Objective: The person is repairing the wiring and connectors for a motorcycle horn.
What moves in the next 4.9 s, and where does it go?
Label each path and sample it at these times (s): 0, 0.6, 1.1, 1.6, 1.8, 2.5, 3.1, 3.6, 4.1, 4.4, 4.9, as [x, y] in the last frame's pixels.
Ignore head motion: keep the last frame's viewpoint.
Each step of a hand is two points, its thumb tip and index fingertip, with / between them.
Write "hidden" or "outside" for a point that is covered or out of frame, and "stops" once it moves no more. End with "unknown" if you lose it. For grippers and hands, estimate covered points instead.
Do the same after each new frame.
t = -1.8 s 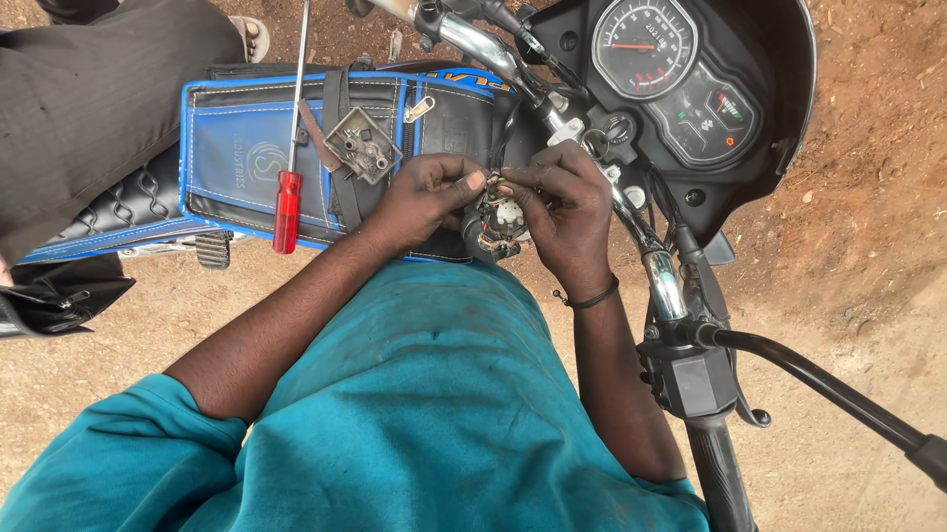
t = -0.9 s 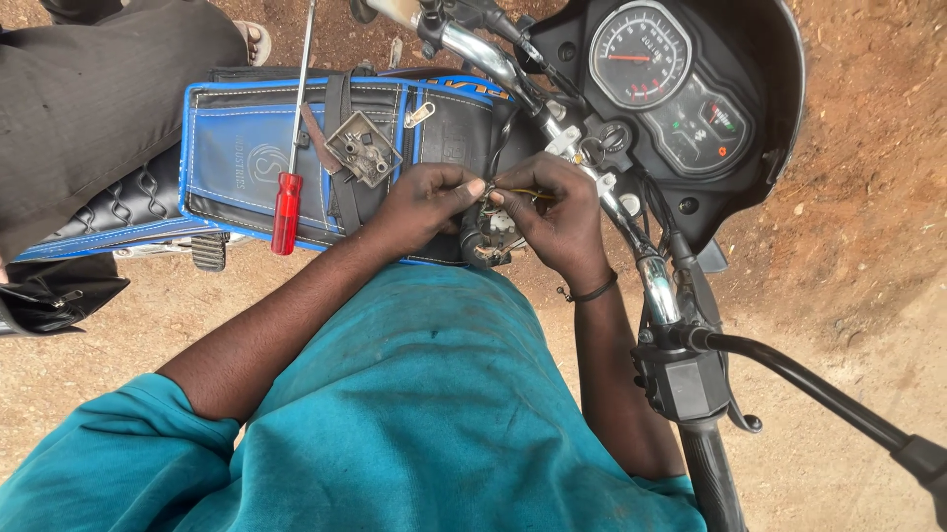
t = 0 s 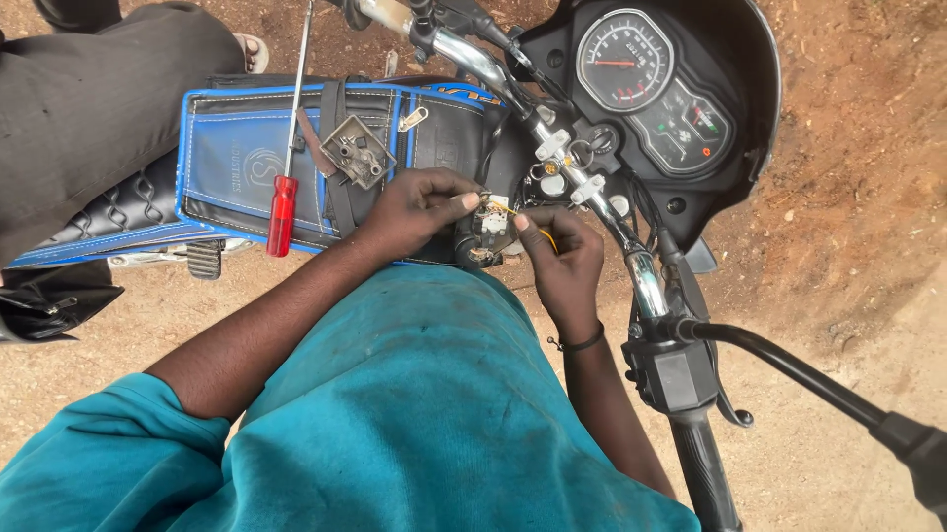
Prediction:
yellow and green wire: [540, 229] [540, 219] [537, 215] [536, 212] [537, 215] [526, 235] [534, 238] [539, 165] [548, 153] [548, 149] [547, 143]
right hand: [518, 222]/[517, 220] [517, 208]/[515, 208] [509, 204]/[508, 201] [510, 203]/[510, 199] [509, 207]/[511, 205] [495, 273]/[498, 271] [486, 294]/[480, 288] [509, 217]/[512, 204] [498, 208]/[502, 201] stops

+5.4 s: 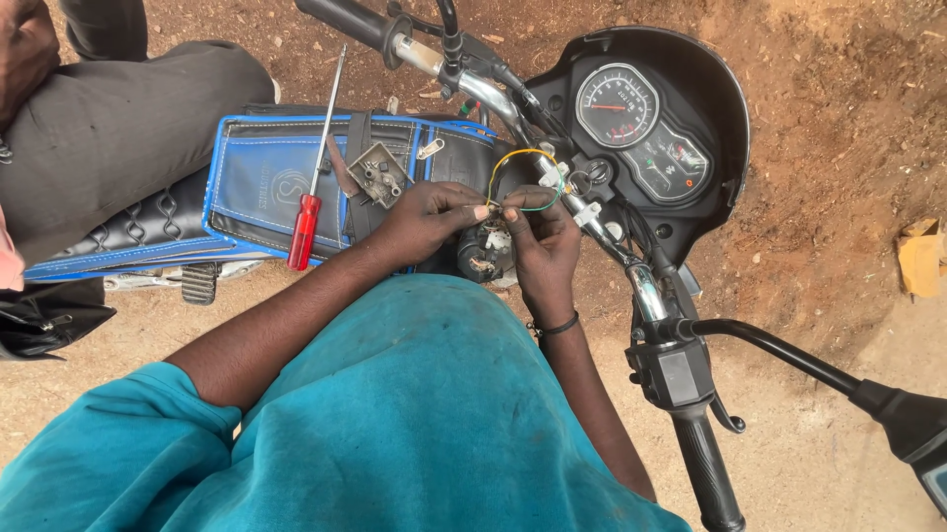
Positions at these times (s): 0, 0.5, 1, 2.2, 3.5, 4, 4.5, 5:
yellow and green wire: [546, 155] [548, 157] [549, 157] [545, 158] [572, 264] [543, 285] [455, 253] [395, 381]
black switch housing with white connector: [487, 251] [487, 252] [486, 253] [486, 253] [471, 237] [479, 258] [439, 264] [439, 264]
left hand: [485, 215]/[487, 218] [484, 216]/[485, 217] [485, 214]/[485, 218] [485, 213]/[486, 217] [479, 244]/[482, 221] [479, 282]/[491, 246] [392, 293]/[417, 271] [362, 331]/[394, 311]
right hand: [504, 210]/[507, 205] [503, 210]/[507, 206] [503, 210]/[508, 205] [505, 211]/[508, 207] [543, 272]/[539, 271] [520, 308]/[509, 313] [395, 347]/[392, 336] [385, 383]/[388, 409]

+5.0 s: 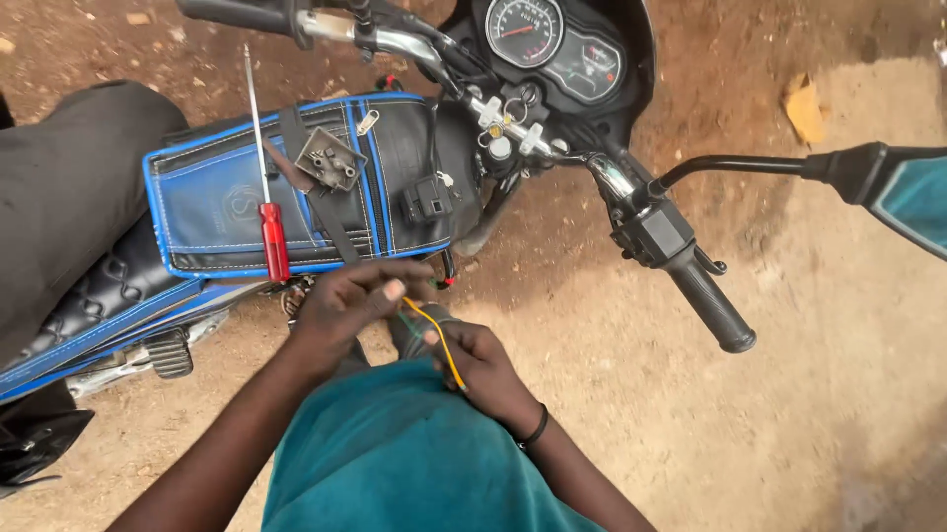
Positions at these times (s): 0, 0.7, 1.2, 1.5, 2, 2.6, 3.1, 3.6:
yellow and green wire: [436, 328] [483, 389] [571, 334] [618, 283] [599, 241] [582, 282] [586, 281] hidden
left hand: [396, 281]/[415, 263] [440, 337]/[451, 357] [533, 280]/[539, 299] [588, 238]/[600, 244] [572, 200]/[573, 201] [592, 232]/[586, 229] [606, 232]/[598, 235] [612, 310]/[574, 321]
right hand: [426, 338]/[436, 364] [564, 405]/[582, 426] [643, 386]/[634, 368] [678, 310]/[661, 306] [642, 246]/[645, 259] [600, 245]/[607, 257] [605, 243]/[609, 253] [617, 222]/[609, 239]

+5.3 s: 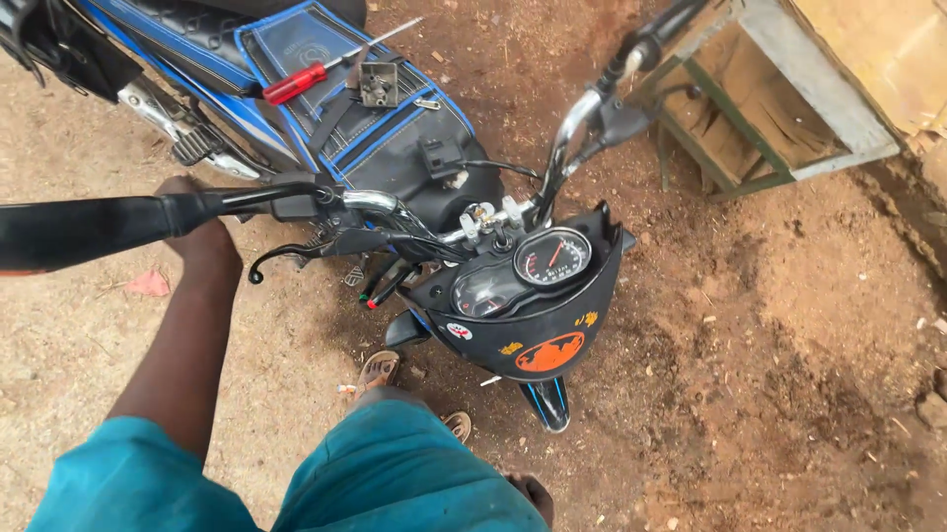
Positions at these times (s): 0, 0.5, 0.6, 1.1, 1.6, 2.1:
motorcycle handlebar with speedometer: [493, 219] [464, 195] [461, 212] [372, 243] stops
left hand: [185, 180]/[194, 195] [130, 120]/[154, 127] [139, 139]/[166, 162] [338, 431]/[326, 447] [694, 423]/[687, 407] [725, 327]/[729, 329]

